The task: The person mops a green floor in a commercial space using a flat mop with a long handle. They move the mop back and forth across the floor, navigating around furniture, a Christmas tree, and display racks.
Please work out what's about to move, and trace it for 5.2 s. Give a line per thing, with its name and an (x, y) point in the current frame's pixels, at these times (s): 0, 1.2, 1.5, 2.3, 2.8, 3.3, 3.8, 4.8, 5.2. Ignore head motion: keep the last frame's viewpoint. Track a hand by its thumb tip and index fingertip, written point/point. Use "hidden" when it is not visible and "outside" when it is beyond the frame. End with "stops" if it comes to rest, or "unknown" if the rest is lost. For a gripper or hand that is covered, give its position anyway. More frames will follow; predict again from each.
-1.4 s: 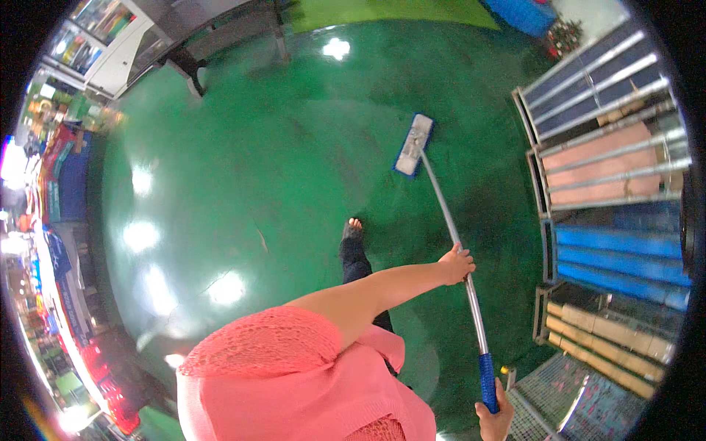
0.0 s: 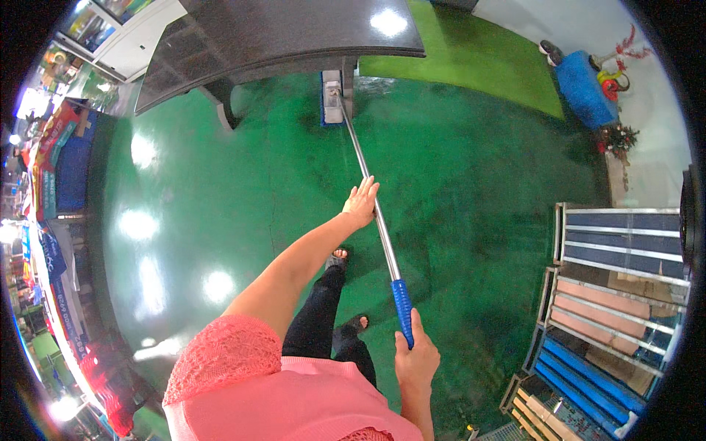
flat mop with long metal handle and blue grip: (363, 165) (450, 430) (424, 419) (313, 226) (284, 192) (273, 182) (328, 216) (182, 182) (145, 144)
left hand: (371, 210)/(374, 184) outside outside/(416, 440) (325, 259)/(335, 248) (295, 243)/(303, 231) (285, 227)/(294, 214) (367, 282)/(374, 263) (217, 225)/(223, 222) (165, 179)/(170, 157)
right hand: (400, 335)/(418, 311) outside outside (329, 384)/(342, 368) (300, 327)/(311, 308) (296, 309)/(310, 292) (418, 390)/(433, 356) (189, 356)/(220, 342) (121, 235)/(138, 234)

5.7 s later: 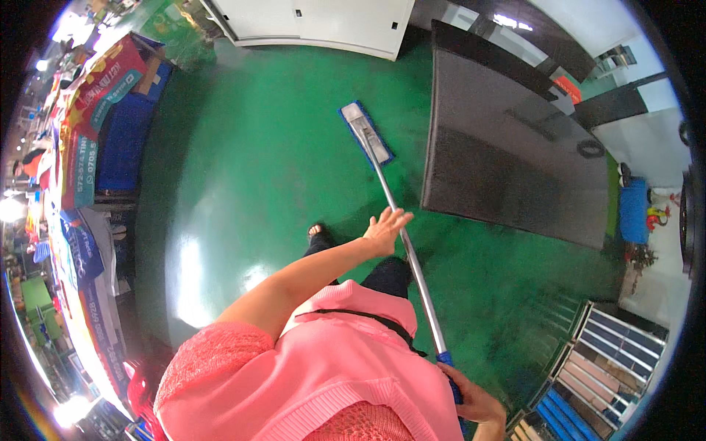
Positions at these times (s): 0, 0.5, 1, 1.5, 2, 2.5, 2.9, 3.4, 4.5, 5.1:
flat mop with long metal handle and blue grip: (389, 196) (358, 105) (389, 33) (392, 7) (332, 54) (386, 72) (396, 82) (391, 83) (431, 66) (367, 73)
left hand: (390, 242)/(409, 217) (401, 164)/(408, 155) (408, 97)/(425, 91) (364, 78)/(363, 78) (290, 82)/(291, 80) (333, 68)/(349, 69) (333, 87)/(342, 88) (323, 79)/(331, 84) (394, 79)/(405, 76) (322, 64)/(338, 72)
right hand: (441, 409)/(441, 369) (599, 411)/(602, 328) unknown

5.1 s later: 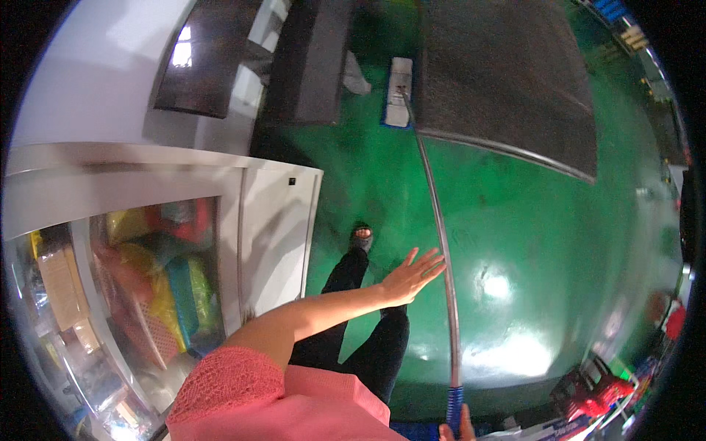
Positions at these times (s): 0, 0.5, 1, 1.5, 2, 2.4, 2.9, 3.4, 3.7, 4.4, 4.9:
flat mop with long metal handle and blue grip: (440, 226) (467, 278) (427, 202) (381, 196) (401, 212) (508, 252) (582, 297) (555, 316) (492, 336) (401, 407) (564, 336)
left hand: (420, 285)/(444, 266) (483, 320)/(474, 317) (436, 229)/(425, 228) (414, 225)/(400, 226) (436, 224)/(423, 229) (519, 269)/(508, 272) (575, 322)/(573, 321) (546, 338)/(544, 334) (502, 344)/(498, 341) (451, 377)/(447, 374) (561, 334)/(560, 331)
right hand: (447, 427)/(466, 405) outside/(529, 431) (493, 378)/(498, 351) (527, 354)/(522, 322) (578, 353)/(574, 318) (583, 418)/(596, 390) outside/(603, 424) outside/(583, 438) outside outside (610, 432)/(621, 412)

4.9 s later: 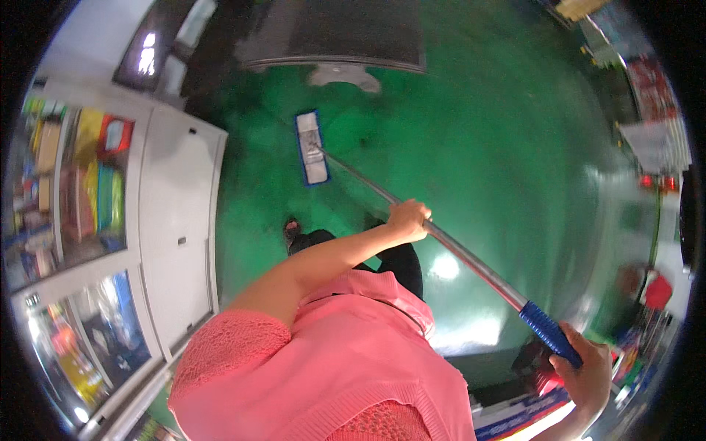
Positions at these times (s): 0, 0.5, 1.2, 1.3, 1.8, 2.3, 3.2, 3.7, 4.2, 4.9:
flat mop with long metal handle and blue grip: (384, 194) (519, 171) (501, 196) (510, 189) (572, 160) (586, 100) (619, 90) (632, 107) (648, 149) (646, 154)
left hand: (425, 228)/(422, 225) (508, 210)/(508, 206) (464, 199)/(448, 195) (474, 195)/(458, 191) (527, 164)/(519, 164) (555, 104)/(551, 104) (599, 94)/(597, 92) (617, 113)/(616, 111) (635, 157)/(634, 154) (638, 158)/(638, 156)
right hand: (556, 367)/(568, 327) (565, 328)/(578, 305) (607, 256)/(604, 260) (616, 242)/(611, 248) (651, 210)/(647, 209) (651, 145)/(647, 147) (655, 114)/(652, 117) (658, 125)/(656, 126) (669, 162)/(667, 165) (676, 192)/(675, 193)

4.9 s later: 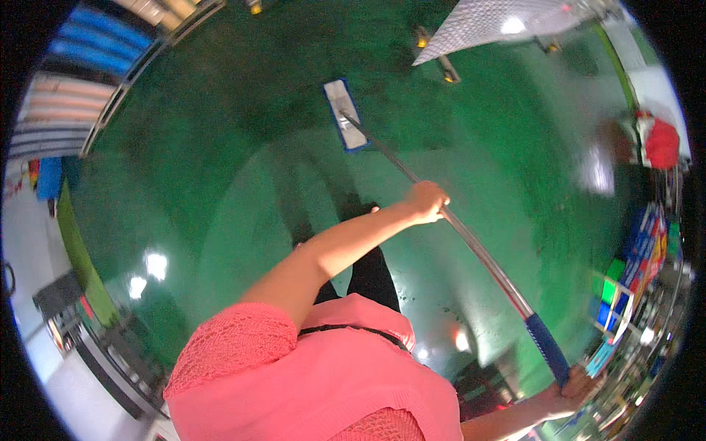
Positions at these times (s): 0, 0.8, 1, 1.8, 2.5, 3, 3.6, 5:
flat mop with long metal handle and blue grip: (450, 217) (199, 298) (200, 308) (484, 237) (430, 283) (258, 354) (289, 365) (205, 422)
left hand: (440, 214)/(439, 207) (217, 289)/(211, 286) (217, 300)/(204, 296) (519, 266)/(531, 245) (475, 302)/(469, 296) (263, 335)/(252, 331) (329, 342)/(318, 339) (208, 404)/(204, 401)
right hand: (597, 381)/(604, 366) (202, 266)/(205, 260) (194, 291)/(194, 287) (619, 365)/(629, 354) (631, 369)/(645, 351) (281, 352)/(281, 343) (433, 370)/(430, 345) (193, 427)/(190, 420)

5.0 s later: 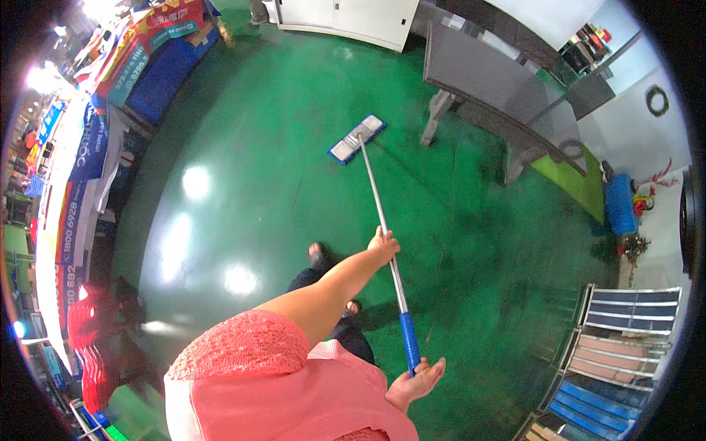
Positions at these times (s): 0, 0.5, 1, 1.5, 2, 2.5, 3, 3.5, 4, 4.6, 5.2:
flat mop with long metal handle and blue grip: (382, 217) (348, 102) (324, 28) (272, 3) outside (213, 5) (183, 38) outside outside (164, 57) (187, 41)
left hand: (389, 259)/(396, 250) (357, 144)/(363, 140) (341, 59)/(343, 56) (284, 17)/(285, 14) (264, 2)/outside (234, 10)/(232, 7) (186, 65)/(182, 64) (245, 1)/outside outside (195, 59)/(189, 61) (204, 63)/(193, 61)
right hand: (438, 363)/(444, 357) (380, 207)/(396, 200) (369, 30)/(377, 35) outside outside outside outside/(203, 1) outside outside outside outside

